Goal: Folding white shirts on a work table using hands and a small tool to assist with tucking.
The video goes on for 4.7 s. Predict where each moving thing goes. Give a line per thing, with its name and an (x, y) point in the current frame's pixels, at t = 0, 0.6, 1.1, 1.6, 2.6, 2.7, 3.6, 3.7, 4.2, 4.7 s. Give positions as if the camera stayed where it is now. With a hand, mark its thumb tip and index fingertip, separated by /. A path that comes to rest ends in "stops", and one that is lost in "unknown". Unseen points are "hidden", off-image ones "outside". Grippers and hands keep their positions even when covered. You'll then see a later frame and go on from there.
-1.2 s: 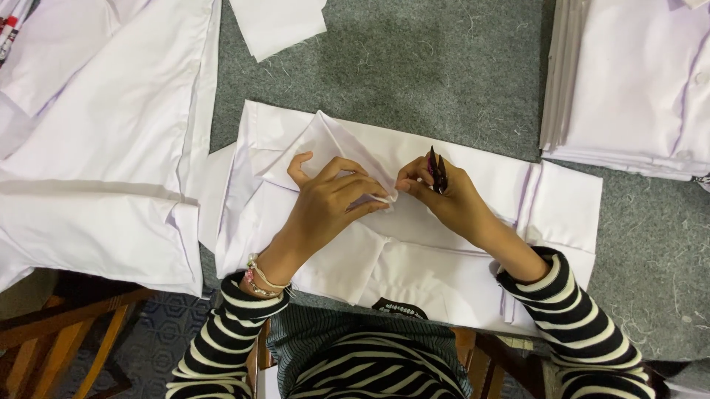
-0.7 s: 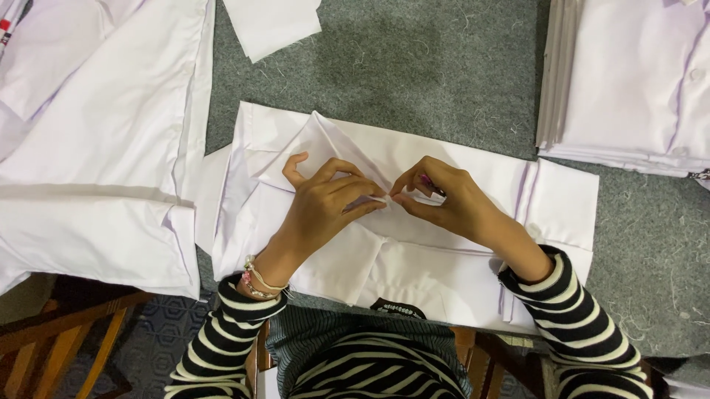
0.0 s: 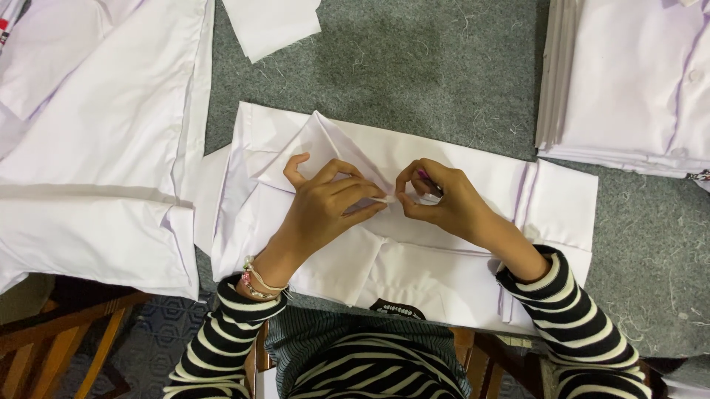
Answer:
black and pink thread snips: (429, 183) (438, 180) (439, 182) (423, 195) (410, 209) (410, 210) (423, 201) (431, 186) (426, 185) (479, 126)
left hand: (382, 198)/(378, 194) (383, 200)/(378, 189) (387, 209)/(385, 190) (379, 203)/(375, 202) (380, 203)/(378, 200) (380, 205)/(378, 202) (379, 196)/(375, 193) (377, 197)/(375, 193) (381, 203)/(383, 194) (330, 168)/(310, 124)
right hand: (398, 200)/(410, 191) (405, 194)/(429, 193) (401, 194)/(429, 195) (394, 206)/(418, 202) (399, 217)/(408, 228) (399, 219)/(407, 228) (412, 220)/(415, 215) (407, 219)/(409, 198) (389, 201)/(391, 193) (448, 125)/(450, 134)

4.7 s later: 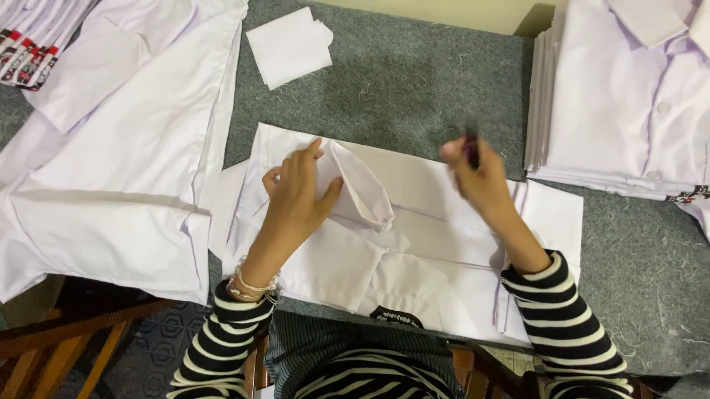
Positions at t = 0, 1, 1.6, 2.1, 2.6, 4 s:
black and pink thread snips: (472, 149) (404, 219) (396, 198) (372, 296) (413, 238) (422, 229)
left hand: (337, 183)/(320, 144) (348, 187)/(355, 163) (351, 192)/(340, 151) (331, 213)/(341, 193) (359, 271)/(351, 247) (354, 257)/(348, 253)
right hand: (443, 147)/(445, 156) (399, 212)/(391, 205) (381, 209)/(394, 191) (358, 307)/(369, 287) (376, 251)/(392, 248) (378, 253)/(415, 240)

